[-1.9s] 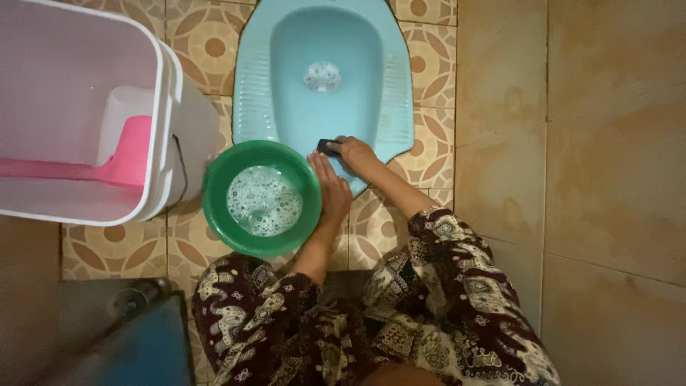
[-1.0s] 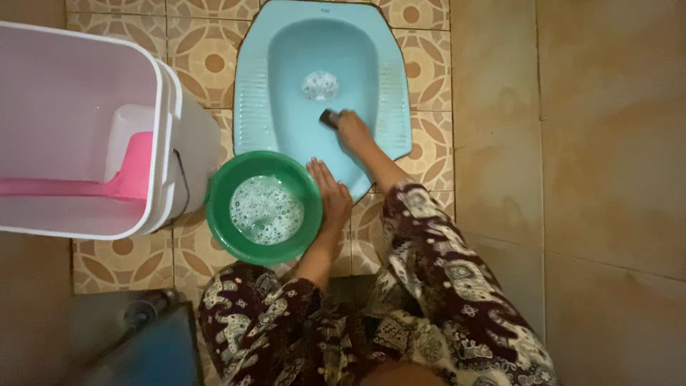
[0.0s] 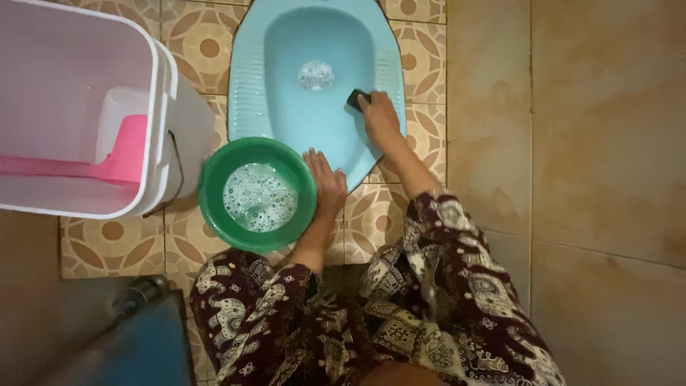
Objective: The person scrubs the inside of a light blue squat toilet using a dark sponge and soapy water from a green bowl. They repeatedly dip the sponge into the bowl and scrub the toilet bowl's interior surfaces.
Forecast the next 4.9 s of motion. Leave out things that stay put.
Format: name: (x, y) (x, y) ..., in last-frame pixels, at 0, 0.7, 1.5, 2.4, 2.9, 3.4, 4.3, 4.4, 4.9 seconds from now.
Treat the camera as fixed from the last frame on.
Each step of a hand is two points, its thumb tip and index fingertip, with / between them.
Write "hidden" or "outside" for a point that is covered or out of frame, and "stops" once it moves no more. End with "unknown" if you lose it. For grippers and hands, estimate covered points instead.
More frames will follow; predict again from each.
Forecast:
dark scrubbing sponge: (359, 101) (349, 148) (331, 182) (316, 208) (316, 204) (317, 195) (319, 181) (314, 184) (339, 174)
green plastic bowl: (257, 194) (257, 194) (257, 194) (257, 194) (257, 194) (257, 194) (249, 196) (251, 195) (282, 179)
left hand: (337, 172)/(318, 154) (279, 187)/(270, 164) (319, 179)/(299, 150) (317, 215)/(299, 184) (314, 220)/(299, 193) (312, 223)/(296, 196) (245, 210)/(220, 194) (235, 214)/(209, 198) (227, 189)/(192, 164)
right hand: (364, 109)/(360, 99) (360, 164)/(354, 144) (341, 198)/(337, 177) (318, 225)/(316, 206) (318, 212)/(321, 192) (323, 211)/(326, 192) (297, 199)/(319, 178) (290, 201)/(310, 180) (323, 195)/(329, 180)

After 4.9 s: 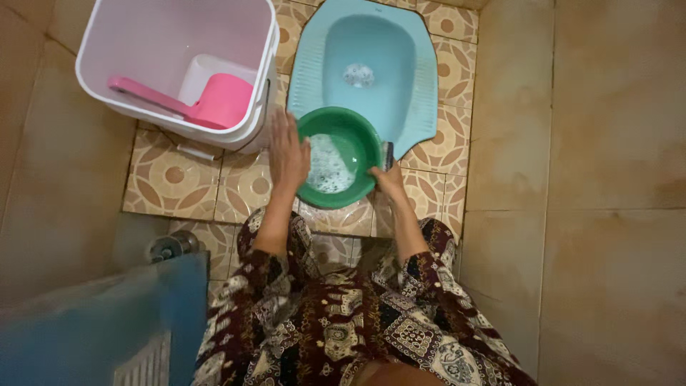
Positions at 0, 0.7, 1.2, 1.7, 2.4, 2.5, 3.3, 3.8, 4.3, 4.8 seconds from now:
dark scrubbing sponge: (388, 155) (395, 150) (398, 150) (409, 161) (452, 151) (451, 150) (471, 174) (440, 180) (352, 136) (348, 130)
green plastic bowl: (333, 157) (341, 137) (344, 133) (355, 141) (394, 159) (395, 160) (450, 129) (457, 106) stops
left hand: (305, 139)/(286, 112) (293, 123)/(271, 100) (283, 111)/(258, 87) (322, 142)/(302, 134) (361, 180)/(361, 177) (363, 181)/(366, 178) (362, 154)/(349, 136) (343, 143)/(324, 122) (338, 140)/(323, 116) (341, 133)/(334, 106)
right hand: (372, 170)/(378, 160) (373, 159)/(376, 152) (376, 160)/(379, 153) (388, 166)/(389, 164) (433, 157)/(433, 158) (433, 156)/(433, 157) (463, 158)/(457, 157) (453, 175)/(438, 173) (353, 147)/(352, 130) (346, 136)/(348, 126)

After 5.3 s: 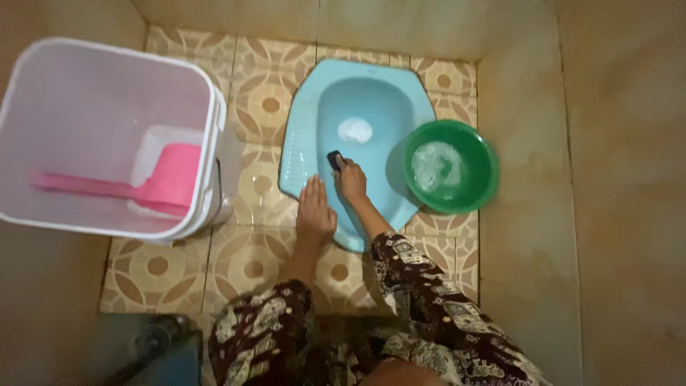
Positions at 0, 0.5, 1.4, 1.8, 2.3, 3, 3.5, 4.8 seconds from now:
dark scrubbing sponge: (337, 161) (347, 174) (327, 156) (333, 185) (347, 210) (348, 212) (342, 196) (361, 205)
right hand: (333, 174)/(337, 158) (347, 186)/(348, 169) (323, 160)/(328, 142) (332, 191)/(333, 173) (345, 220)/(342, 203) (348, 220)/(348, 205) (345, 206)/(342, 190) (358, 217)/(363, 202)

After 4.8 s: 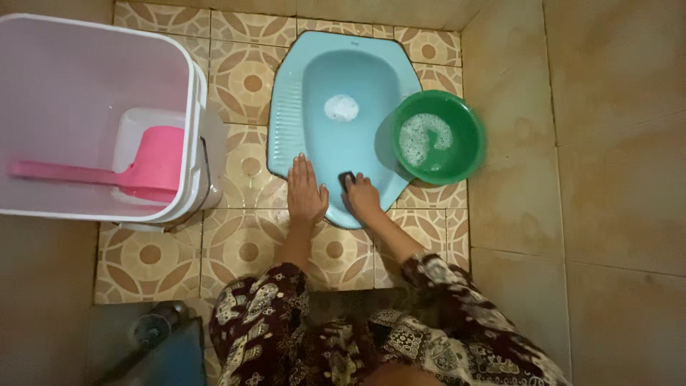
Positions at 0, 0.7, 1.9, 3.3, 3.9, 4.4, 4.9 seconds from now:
right hand: (344, 193)/(349, 178) (345, 197)/(349, 181) (340, 189)/(343, 172) (333, 191)/(334, 175) (344, 198)/(342, 183) (343, 199)/(343, 181) (346, 186)/(348, 175)

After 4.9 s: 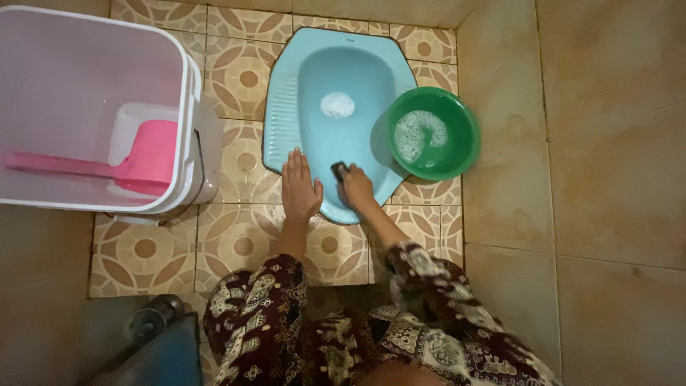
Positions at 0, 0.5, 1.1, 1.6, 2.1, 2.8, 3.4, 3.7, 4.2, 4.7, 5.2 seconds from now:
dark scrubbing sponge: (340, 172) (339, 153) (338, 149) (335, 151) (334, 169) (333, 144) (331, 145) (322, 166) (310, 150) (309, 145) (304, 138)
left hand: (316, 179)/(301, 154) (316, 178)/(300, 152) (316, 177)/(300, 152) (315, 177)/(300, 151) (317, 176)/(302, 150) (317, 176)/(301, 150) (318, 175)/(302, 148) (319, 176)/(302, 150) (317, 176)/(299, 150) (311, 177)/(285, 152) (307, 177)/(278, 158)
right hand: (341, 183)/(343, 172) (342, 160)/(342, 152) (341, 162)/(337, 145) (333, 164)/(333, 146) (336, 181)/(336, 163) (331, 157)/(331, 140) (328, 157)/(331, 141) (321, 177)/(322, 159) (310, 156)/(312, 138) (309, 158)/(308, 137) (308, 155)/(302, 133)

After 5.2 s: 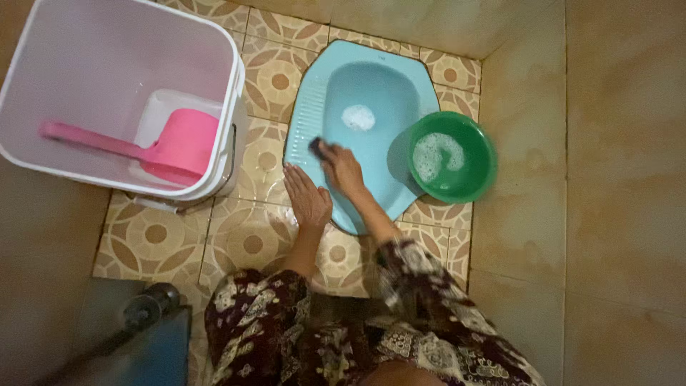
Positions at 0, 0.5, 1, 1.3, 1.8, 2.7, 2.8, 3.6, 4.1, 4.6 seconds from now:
dark scrubbing sponge: (320, 149) (311, 124) (328, 135) (328, 166) (328, 172) (329, 133) (328, 136) (343, 194) (344, 193) (343, 183)
left hand: (319, 187)/(293, 166) (320, 185)/(293, 165) (325, 186)/(304, 158) (327, 183)/(309, 154) stops
right hand: (322, 166)/(319, 144) (316, 141)/(312, 119) (324, 136)/(331, 122) (329, 171)/(333, 155) (327, 175)/(330, 159) (326, 137)/(332, 123) (326, 139)/(332, 124) (342, 205)/(342, 188) (344, 205)/(344, 188) (344, 196)/(344, 179)

